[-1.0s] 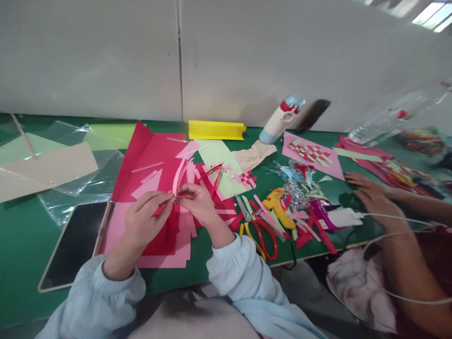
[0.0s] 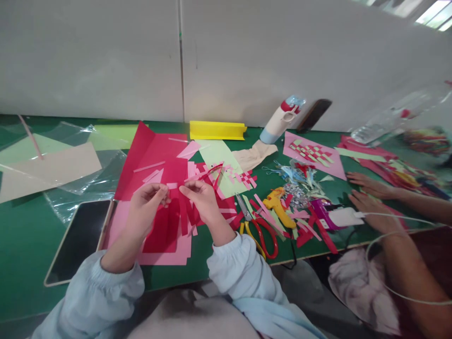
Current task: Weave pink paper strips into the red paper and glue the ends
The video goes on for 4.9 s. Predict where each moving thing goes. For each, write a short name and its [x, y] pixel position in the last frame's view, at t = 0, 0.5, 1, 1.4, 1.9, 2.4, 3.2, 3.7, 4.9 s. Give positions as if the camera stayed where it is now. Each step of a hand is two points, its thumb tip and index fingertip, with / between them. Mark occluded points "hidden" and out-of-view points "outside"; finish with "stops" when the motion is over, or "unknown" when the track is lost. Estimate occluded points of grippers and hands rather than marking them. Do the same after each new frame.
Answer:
long pink paper strip: [174, 186] [176, 185] [163, 184] [153, 179] [160, 191] [175, 212] [178, 209] stops
red paper strip: [184, 209] [186, 212] [187, 210] [188, 203] [221, 196] [219, 193] [217, 185] [217, 181] [204, 184]
left hand: [168, 187]/[167, 191] [172, 190]/[169, 193] [156, 183]/[154, 185] [121, 179]/[118, 181] [136, 179]/[131, 185] [174, 192]/[171, 193] [174, 197]/[171, 191] stops
right hand: [179, 187]/[182, 187] [177, 190]/[181, 189] [180, 187]/[184, 186] [187, 181]/[191, 183] [214, 169]/[214, 175] [215, 169]/[217, 173] unknown

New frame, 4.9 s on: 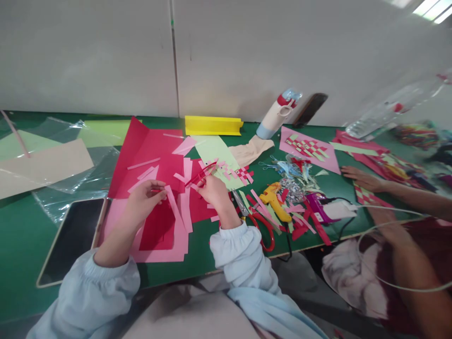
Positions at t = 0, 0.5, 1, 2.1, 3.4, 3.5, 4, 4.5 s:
long pink paper strip: [174, 205] [176, 206] [172, 195] [182, 191] [169, 182] [169, 182] [167, 180] [152, 198]
red paper strip: [201, 181] [194, 182] [186, 188] [199, 178] [206, 186] [206, 186] [206, 176] [205, 175]
left hand: [169, 192]/[165, 187] [170, 191]/[165, 186] [166, 191]/[161, 187] [161, 183]/[157, 184] [147, 178]/[143, 179] [146, 178]/[142, 178] [141, 176]/[138, 179] [127, 182]/[126, 181]
right hand: [196, 188]/[199, 190] [181, 190]/[186, 190] [168, 201]/[177, 200] [190, 168]/[186, 183] [202, 172]/[201, 173] [202, 172]/[201, 173] [204, 168]/[204, 169] [208, 172]/[207, 172]

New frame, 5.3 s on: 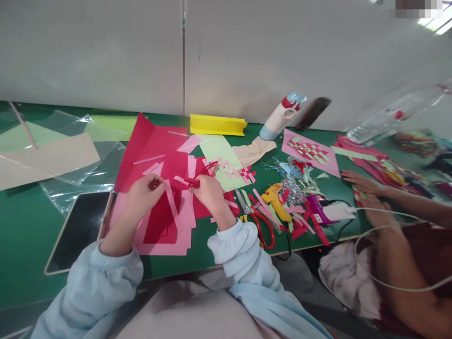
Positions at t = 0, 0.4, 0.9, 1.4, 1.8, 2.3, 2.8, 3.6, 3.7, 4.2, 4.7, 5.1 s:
long pink paper strip: [172, 201] [176, 209] stops
red paper strip: [192, 183] [185, 183] [185, 182] [187, 181] [180, 189] [185, 175] [184, 171] [184, 174] [186, 173] [194, 183] [197, 191] [202, 190]
pink paper strip: [181, 180] [181, 180] [181, 180] [181, 180] [176, 178] [176, 170] [169, 165] [168, 169] [171, 172] [177, 182] [180, 188] [181, 183]
thin red paper strip: [208, 168] [208, 168] [208, 168] [208, 168] [195, 173] [194, 168] [193, 168] [191, 171] [190, 170] [184, 169] [186, 169] [190, 170]
left hand: [165, 184]/[163, 185] [176, 181]/[171, 179] [174, 185]/[174, 179] [175, 177]/[173, 186] [173, 177]/[172, 179] [161, 173]/[157, 172] [159, 170]/[155, 170] [162, 173]/[158, 171] [163, 174]/[159, 172] [165, 174]/[163, 176] [171, 180]/[168, 179] [171, 178]/[165, 175]
right hand: [191, 187]/[195, 185] [190, 189]/[194, 188] [190, 189]/[193, 189] [187, 187]/[189, 188] [181, 193]/[180, 194] [197, 172]/[188, 176] [187, 176]/[186, 181] [192, 173]/[190, 175] [190, 173]/[186, 170] [194, 175]/[192, 179] [190, 179]/[187, 180] [197, 179]/[193, 184]

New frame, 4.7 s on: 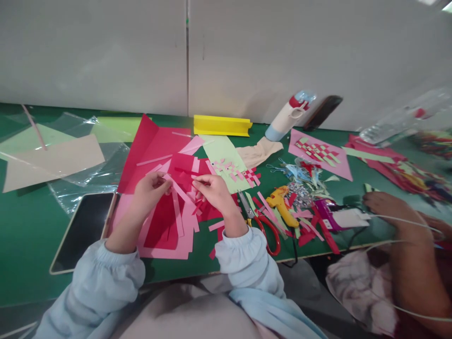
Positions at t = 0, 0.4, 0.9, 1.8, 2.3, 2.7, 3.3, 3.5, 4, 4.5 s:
red paper strip: [198, 197] [202, 196] [203, 198] [195, 202] [195, 202] [195, 202] [193, 208] [194, 206] [186, 192] [184, 198]
pink paper strip: [181, 192] [182, 187] [191, 195] [196, 201] stops
thin red paper strip: [188, 171] [192, 173] [193, 172] [187, 178] [200, 177] [183, 180] [198, 176] [198, 170] [198, 175] [198, 175]
right hand: [193, 182]/[189, 182] [199, 181]/[195, 186] [199, 190]/[197, 193] [210, 169]/[206, 167] [208, 162]/[197, 164] [186, 184]/[183, 179] [207, 169]/[205, 162] [204, 178]/[202, 174] [193, 193]/[190, 201] [190, 199]/[196, 210]

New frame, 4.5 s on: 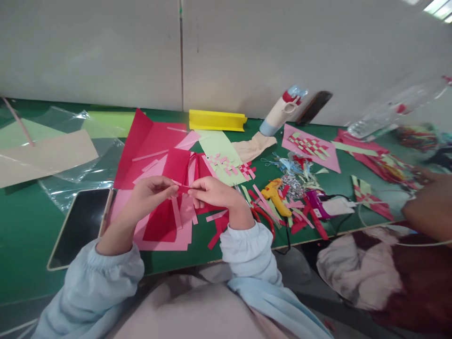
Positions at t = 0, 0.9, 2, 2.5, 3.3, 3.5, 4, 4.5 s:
long pink paper strip: [177, 211] hidden [208, 176] [209, 178] [211, 178] [211, 177] [203, 176] [171, 187]
red paper strip: [184, 188] [164, 173] [169, 165] [177, 167] [173, 166] [173, 166] [178, 163] [188, 157]
left hand: [179, 187]/[176, 190] [148, 169]/[144, 171] [148, 165]/[143, 166] [150, 166]/[144, 166] [149, 166]/[144, 167] [149, 166]/[143, 166] [152, 168]/[148, 168] [160, 173]/[158, 172]
right hand: [188, 192]/[194, 202] [165, 193]/[173, 188] [213, 171]/[214, 172] [212, 168]/[212, 169] [212, 164]/[213, 166] [212, 163]/[214, 165] [203, 165]/[204, 167] [168, 177]/[169, 181]

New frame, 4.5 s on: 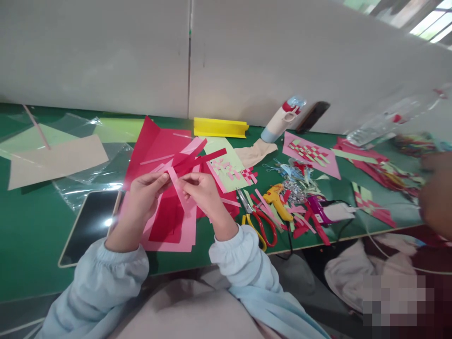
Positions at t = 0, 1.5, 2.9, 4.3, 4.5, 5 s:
long pink paper strip: [179, 189] [184, 198] [181, 194] [178, 196] stops
red paper strip: [200, 160] [193, 161] [203, 168] [194, 163] stops
left hand: [169, 176]/[166, 175] [172, 178]/[171, 177] [179, 181]/[178, 181] [172, 177]/[168, 177] stops
right hand: [176, 180]/[176, 184] [172, 181]/[175, 186] [182, 171]/[184, 171] [176, 174]/[179, 175] [174, 176]/[176, 175] [174, 179]/[175, 177]

